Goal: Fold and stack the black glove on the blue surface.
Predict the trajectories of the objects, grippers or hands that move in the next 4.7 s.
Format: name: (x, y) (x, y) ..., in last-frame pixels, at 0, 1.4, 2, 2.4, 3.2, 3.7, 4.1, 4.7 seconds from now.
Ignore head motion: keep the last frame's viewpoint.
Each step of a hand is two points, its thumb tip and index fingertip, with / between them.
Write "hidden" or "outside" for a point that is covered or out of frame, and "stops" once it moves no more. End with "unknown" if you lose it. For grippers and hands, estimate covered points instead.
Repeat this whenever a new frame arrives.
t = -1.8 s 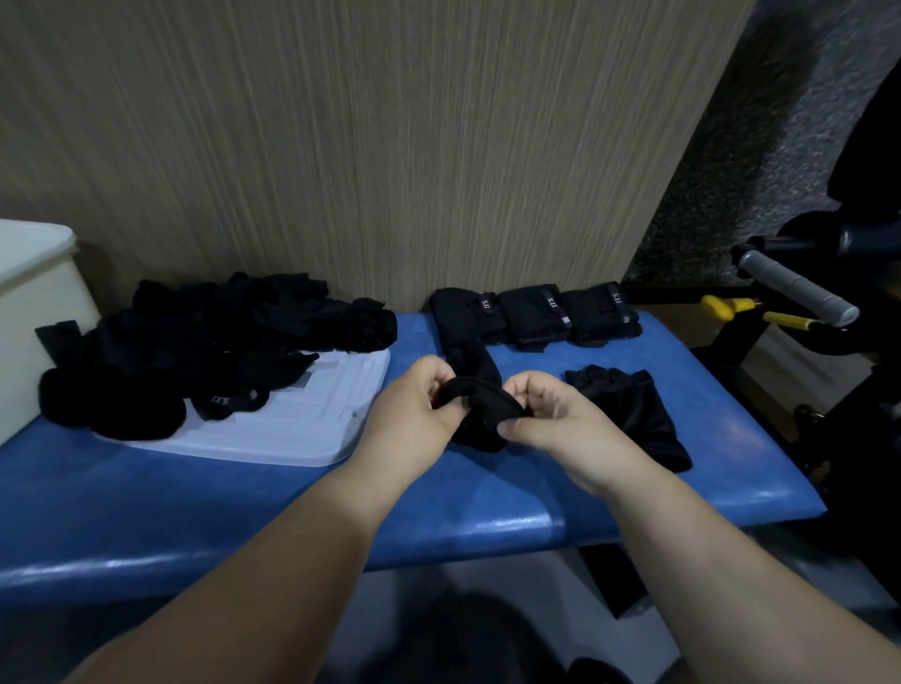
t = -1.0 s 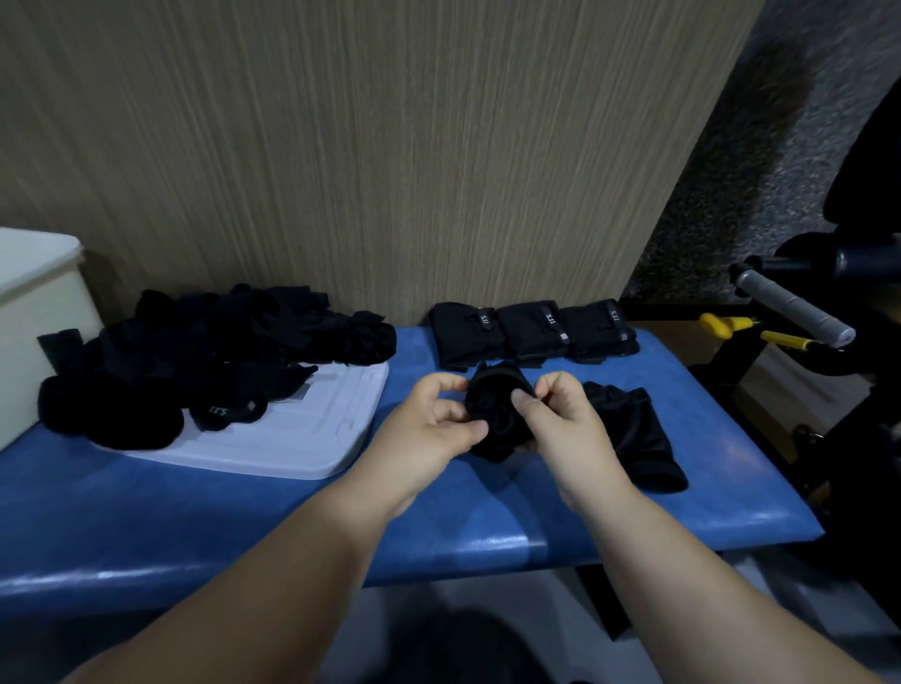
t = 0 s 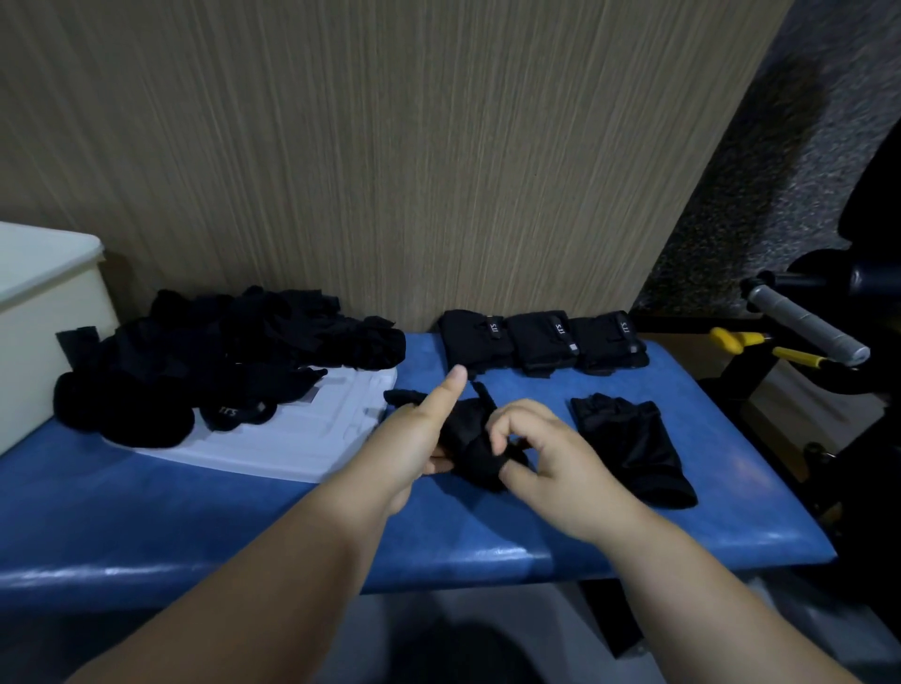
black fingerless glove: (469, 437) (515, 449) (509, 455) (517, 458) stops
black fingerless glove: (633, 447) (633, 447) (633, 447) (633, 447) (630, 451) (590, 433) (522, 444) (521, 433)
left hand: (467, 370)/(480, 416) (485, 396)/(492, 391) (484, 417)/(483, 386) (493, 448)/(488, 410) (500, 448)/(495, 410) (499, 440)/(499, 418) (466, 427)/(483, 417) (490, 413)/(481, 423)
right hand: (502, 466)/(495, 456) (544, 393)/(540, 428) (531, 409)/(534, 384) (506, 454)/(512, 411) (642, 445)/(668, 468) (570, 402)/(566, 392) (569, 411)/(569, 423) (543, 408)/(539, 382)

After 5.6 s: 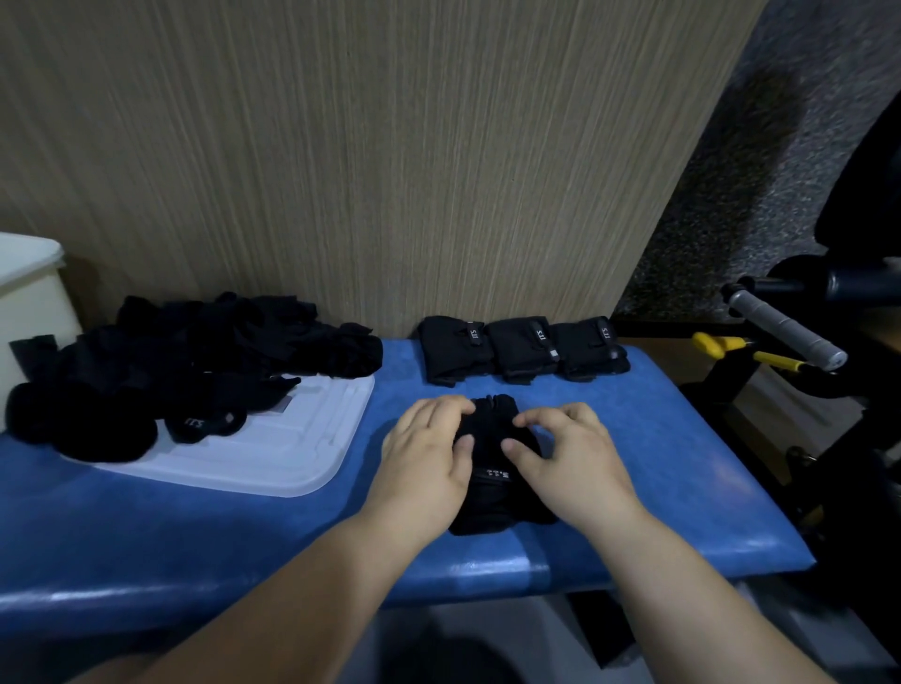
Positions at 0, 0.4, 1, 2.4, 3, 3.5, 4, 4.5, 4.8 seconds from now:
black fingerless glove: (486, 522) (486, 527) (486, 527) (492, 445) (487, 454) (488, 457) (488, 457) (479, 469) (478, 464)
black fingerless glove: (490, 451) (484, 451) (484, 451) (493, 410) (488, 406) hidden hidden hidden hidden
left hand: (467, 427)/(474, 398) (480, 466)/(486, 423) (459, 467)/(464, 429) (455, 428)/(466, 424) (448, 435)/(430, 389) (482, 455)/(479, 404) (480, 461)/(476, 413) (450, 446)/(425, 445) (455, 451)/(430, 460)
right hand: (507, 436)/(512, 413) (495, 457)/(491, 417) (519, 450)/(517, 412) (521, 444)/(516, 442) (515, 425)/(528, 422) (503, 438)/(496, 400) (502, 444)/(497, 413) (482, 466)/(516, 469) (473, 463)/(510, 467)

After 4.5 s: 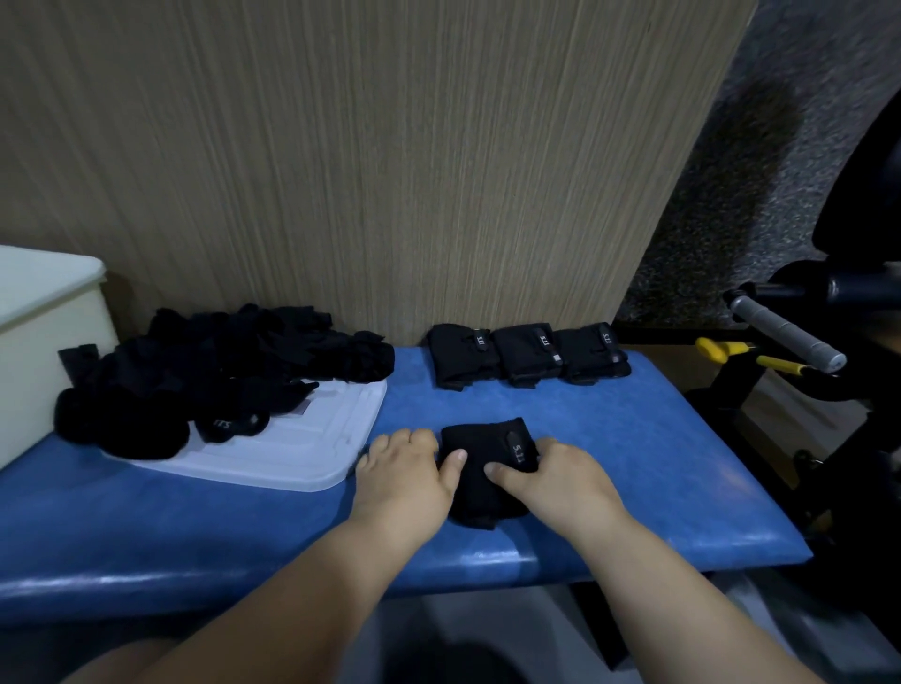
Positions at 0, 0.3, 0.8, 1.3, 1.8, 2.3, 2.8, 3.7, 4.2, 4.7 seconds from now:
black fingerless glove: (486, 465) (485, 460) (482, 419) (478, 326) (468, 334) stops
black fingerless glove: (362, 357) (362, 357) (362, 357) (362, 357) (362, 357) (362, 357) (362, 357) (353, 357) (389, 393) (421, 439)
left hand: (458, 443)/(434, 444) (463, 448)/(439, 457) (457, 402)/(436, 395) (456, 312)/(441, 314) (451, 325)/(436, 310) (453, 334)/(444, 323) (454, 325)/(446, 314) (325, 359)/(325, 339) (350, 379)/(356, 360) (406, 451)/(418, 436)
right hand: (488, 463)/(521, 466) (480, 459)/(515, 464) (503, 409)/(500, 403) (495, 320)/(505, 318) (484, 321)/(505, 299) (476, 332)/(477, 317) (477, 325)/(479, 311) (358, 362)/(365, 330) (400, 393)/(396, 388) (458, 469)/(438, 439)

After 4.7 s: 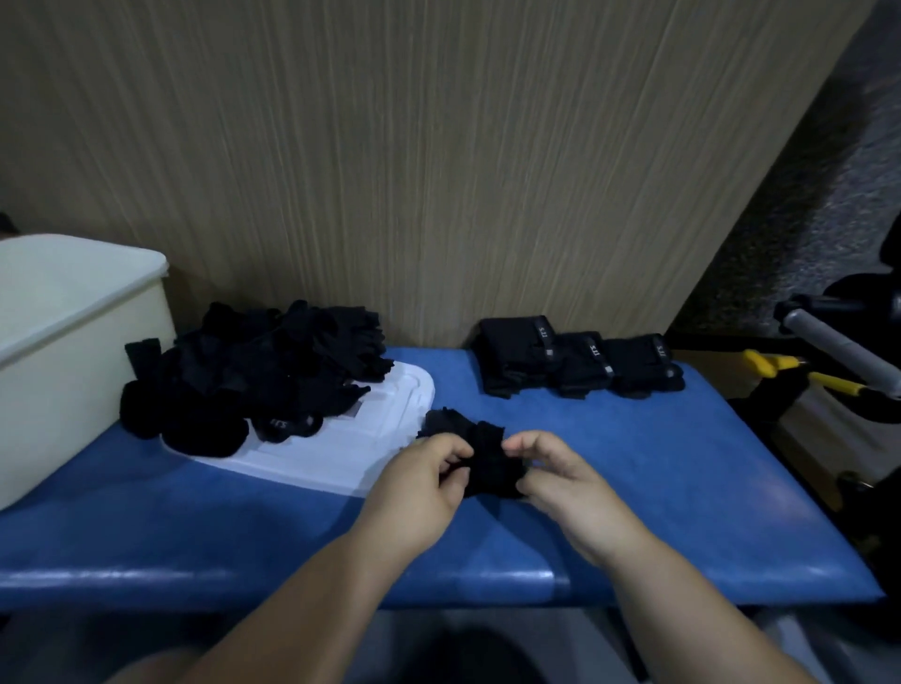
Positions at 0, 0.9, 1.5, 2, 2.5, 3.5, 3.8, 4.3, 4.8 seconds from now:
black fingerless glove: (476, 451) (498, 456) (487, 461) (515, 444) (499, 435) (495, 457) (486, 447) (528, 465) (556, 471)
left hand: (464, 464)/(476, 449) (491, 471)/(488, 470) (463, 436)/(463, 442) (515, 465)/(505, 432) (496, 445)/(480, 445) (468, 420)/(476, 419) (455, 410)/(459, 399) (474, 404)/(523, 415) (531, 450)/(517, 423)
right hand: (517, 485)/(498, 455) (535, 467)/(554, 472) (491, 495)/(501, 468) (525, 442)/(560, 467) (508, 473)/(547, 477) (554, 483)/(544, 479) (543, 488)/(536, 449) (545, 453)/(534, 440) (577, 443)/(561, 433)

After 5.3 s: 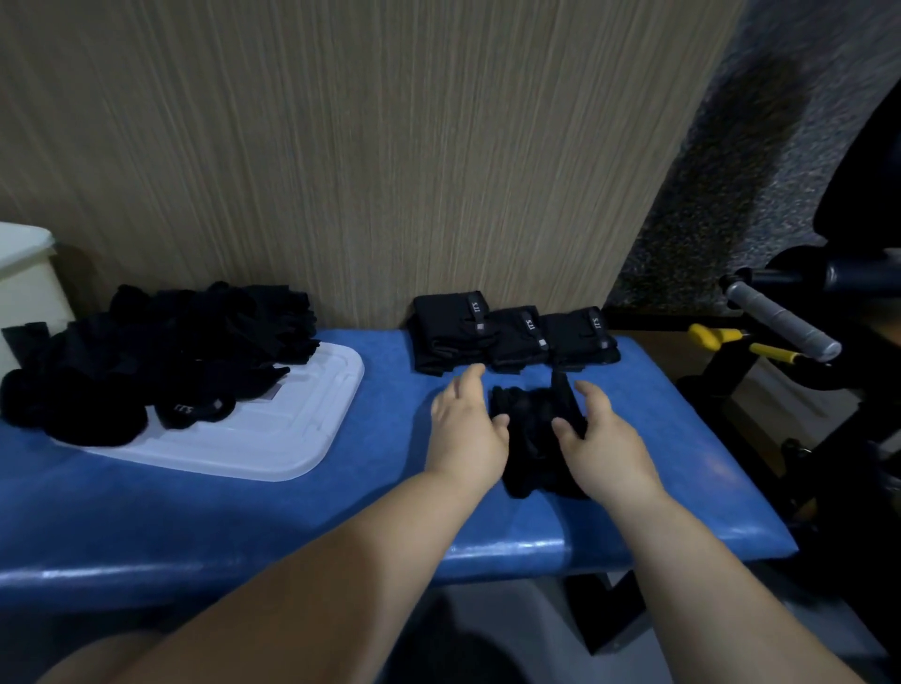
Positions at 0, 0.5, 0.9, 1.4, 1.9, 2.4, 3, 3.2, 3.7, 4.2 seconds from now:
black fingerless glove: (217, 395) (217, 395) (217, 395) (217, 395) (217, 395) (228, 381) (231, 379) (260, 385) (396, 404) (404, 396)
left hand: (496, 410)/(480, 361) (526, 443)/(513, 401) (525, 447)/(507, 398) (383, 417)/(371, 391) (202, 393)/(190, 364) (208, 393)/(200, 350) (218, 383)/(206, 346) (252, 388)/(243, 357) (378, 438)/(382, 401) (389, 396)/(389, 396)
right hand: (559, 417)/(574, 381) (541, 432)/(549, 399) (542, 430)/(548, 397) (437, 410)/(433, 392) (273, 390)/(289, 357) (240, 394)/(261, 357) (271, 382)/(269, 384) (305, 386)/(310, 388) (436, 388)/(439, 391) (427, 410)/(441, 405)

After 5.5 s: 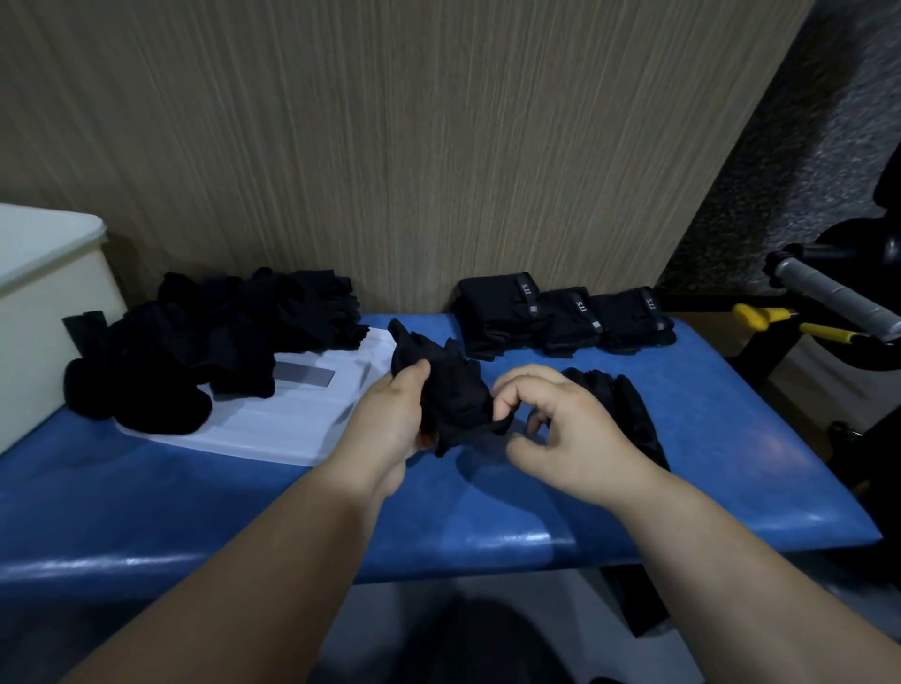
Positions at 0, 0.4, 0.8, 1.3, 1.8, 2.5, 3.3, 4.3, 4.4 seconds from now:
black fingerless glove: (625, 412) (625, 412) (625, 412) (625, 412) (625, 412) (625, 412) (625, 412) (599, 397) (576, 402)
black fingerless glove: (450, 392) (451, 395) (459, 395) (461, 406) (472, 399) (509, 420) (525, 431) stops
left hand: (425, 361)/(446, 366) (419, 363)/(450, 373) (414, 365)/(449, 369) (440, 368)/(449, 362) (433, 366)/(451, 356) (486, 412)/(459, 344) (509, 434)/(510, 394) (514, 422)/(515, 388) (504, 404)/(514, 391)
right hand: (507, 440)/(494, 425) (493, 426)/(514, 425) (495, 407)/(528, 398) (520, 423)/(497, 421) (517, 378)/(531, 385) (533, 405)/(531, 365) (556, 395)/(558, 360) (590, 371)/(578, 360) (567, 368)/(555, 353)

